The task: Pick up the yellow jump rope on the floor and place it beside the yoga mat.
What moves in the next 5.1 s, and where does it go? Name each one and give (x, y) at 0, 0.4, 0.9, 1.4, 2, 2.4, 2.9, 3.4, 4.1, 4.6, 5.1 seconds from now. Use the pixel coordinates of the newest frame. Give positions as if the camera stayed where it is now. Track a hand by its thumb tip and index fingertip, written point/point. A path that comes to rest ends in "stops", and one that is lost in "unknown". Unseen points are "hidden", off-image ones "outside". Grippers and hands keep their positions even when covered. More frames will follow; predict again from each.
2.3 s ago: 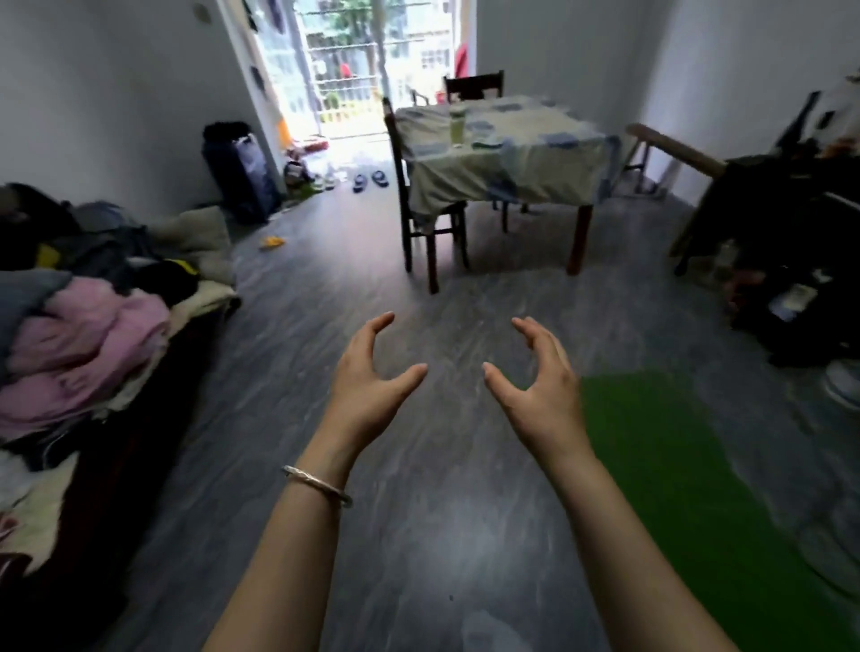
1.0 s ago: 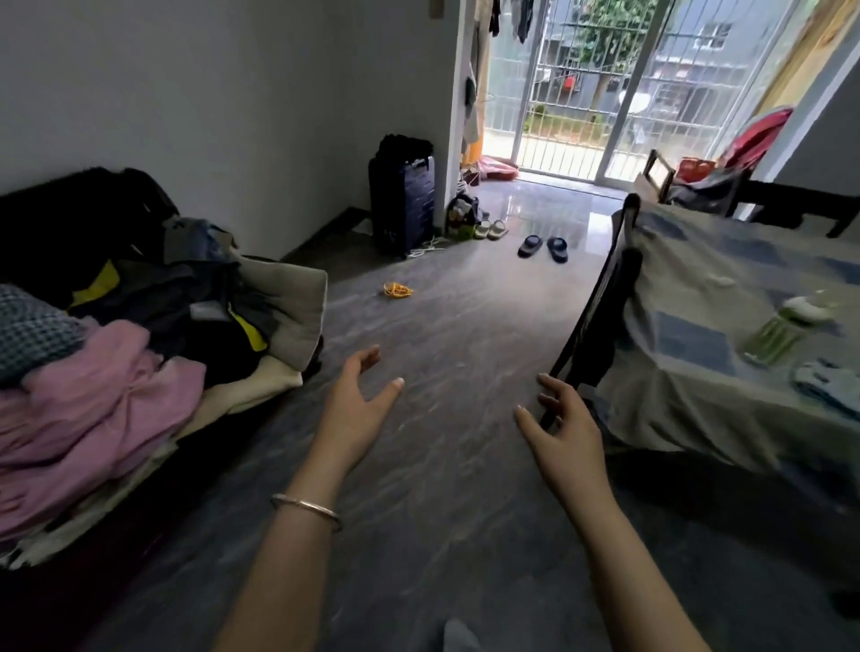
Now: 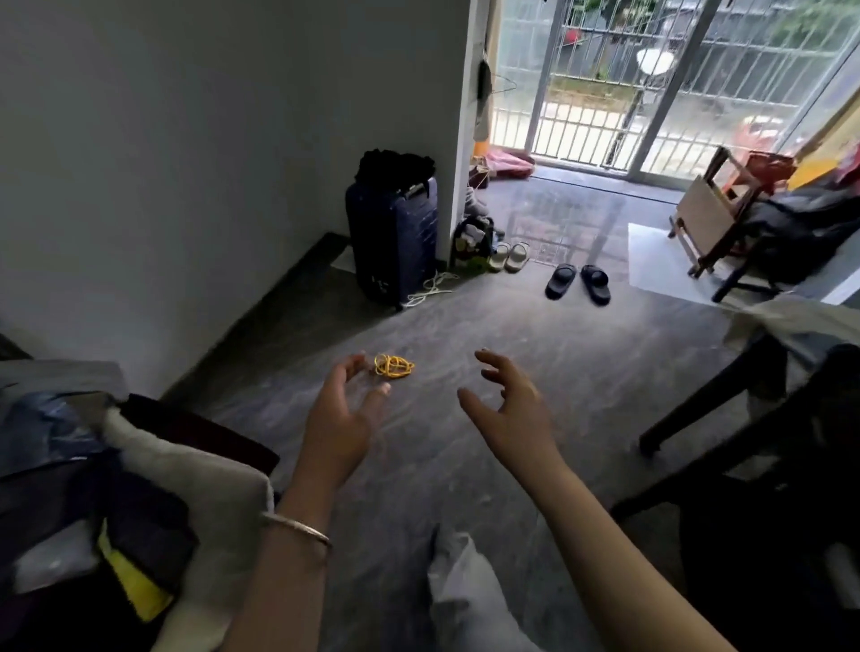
yellow jump rope: (392, 366) (392, 366) (392, 366) (392, 366) (394, 365) (395, 376) (405, 337) (426, 209) (488, 148) (553, 236) (650, 647)
left hand: (382, 374)/(365, 343) (353, 248)/(341, 232) (354, 220)/(349, 214) (370, 280)/(368, 274) (386, 357)/(384, 344) (388, 371)/(391, 355) (396, 321)/(398, 319) (419, 190)/(422, 186) (478, 116)/(491, 111) (546, 193)/(572, 182) (638, 553)/(702, 590)
right hand: (457, 376)/(470, 342) (413, 233)/(421, 216) (391, 213)/(401, 204) (396, 285)/(403, 278) (396, 359)/(404, 350) (394, 366)/(401, 359) (407, 320)/(407, 319) (425, 194)/(428, 186) (481, 122)/(492, 116) (539, 212)/(564, 181) (618, 610)/(705, 639)

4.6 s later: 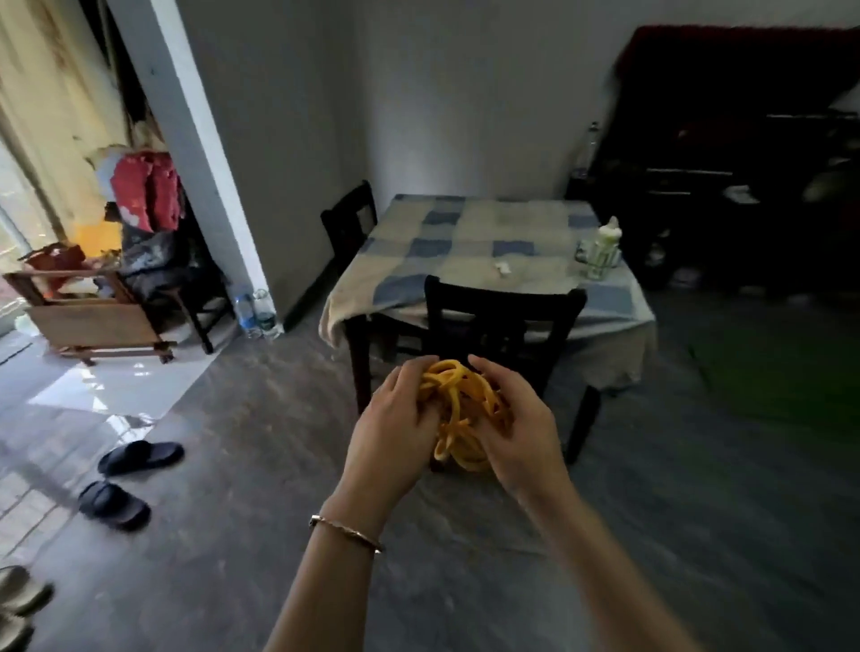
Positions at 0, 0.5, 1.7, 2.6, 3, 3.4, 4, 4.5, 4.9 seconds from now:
yellow jump rope: (460, 407) (810, 372) outside outside outside outside outside outside outside
left hand: (455, 391)/(456, 358) (804, 360)/(817, 335) outside outside outside outside outside outside outside
right hand: (479, 404)/(478, 360) (834, 373)/(842, 336) outside outside outside outside outside outside outside

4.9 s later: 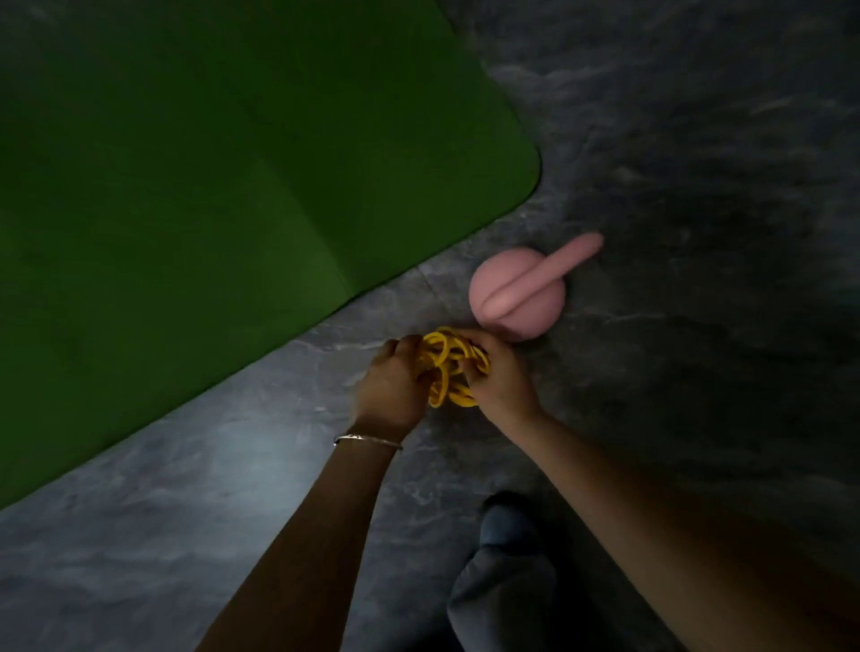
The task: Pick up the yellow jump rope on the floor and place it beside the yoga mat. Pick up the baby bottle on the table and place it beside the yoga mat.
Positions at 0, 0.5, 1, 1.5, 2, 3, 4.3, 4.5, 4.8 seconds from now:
yellow jump rope: (453, 366) (456, 352) (441, 347) stops
left hand: (434, 370)/(421, 339) (474, 362)/(420, 294) unknown

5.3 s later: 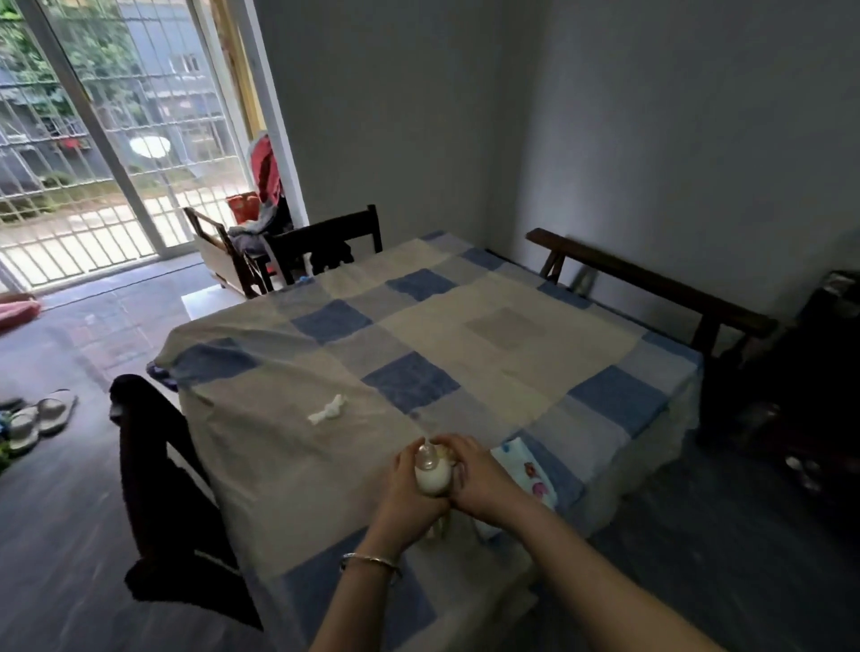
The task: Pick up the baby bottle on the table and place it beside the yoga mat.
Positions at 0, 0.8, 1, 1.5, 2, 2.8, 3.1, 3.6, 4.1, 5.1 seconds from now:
baby bottle: (433, 481) (638, 553) outside hidden hidden outside outside outside outside outside
left hand: (453, 502)/(433, 448) (717, 644)/(700, 544) outside unknown
right hand: (437, 485)/(432, 441) (672, 607)/(689, 525) outside unknown

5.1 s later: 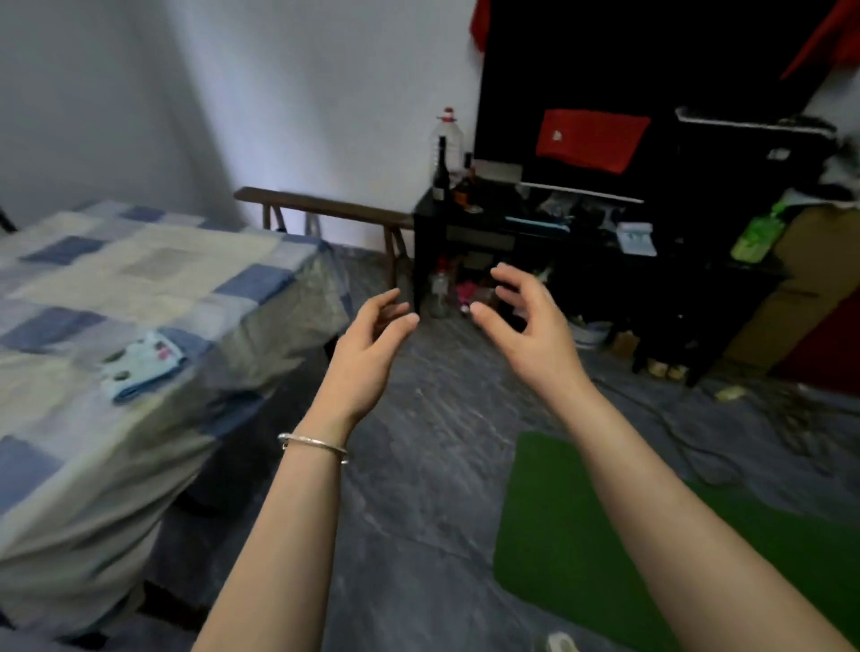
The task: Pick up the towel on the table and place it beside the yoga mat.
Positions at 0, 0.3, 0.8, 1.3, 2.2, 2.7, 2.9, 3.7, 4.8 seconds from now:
light blue cartoon-print towel: (141, 366) (141, 366) (141, 366) (141, 366) (144, 361) (150, 315) (177, 279) (615, 583) outside
left hand: (418, 319)/(407, 293) (243, 270)/(246, 257) (76, 248)/(72, 247) (79, 318)/(72, 323) (129, 362)/(127, 372) (150, 307)/(153, 316) (185, 269)/(188, 275) (615, 540)/(612, 529) outside
right hand: (472, 307)/(489, 274) (328, 258)/(344, 228) (167, 224)/(175, 202) (137, 290)/(149, 280) (154, 347)/(177, 335) (181, 302)/(193, 294) (215, 267)/(230, 256) (700, 603)/(741, 584) outside

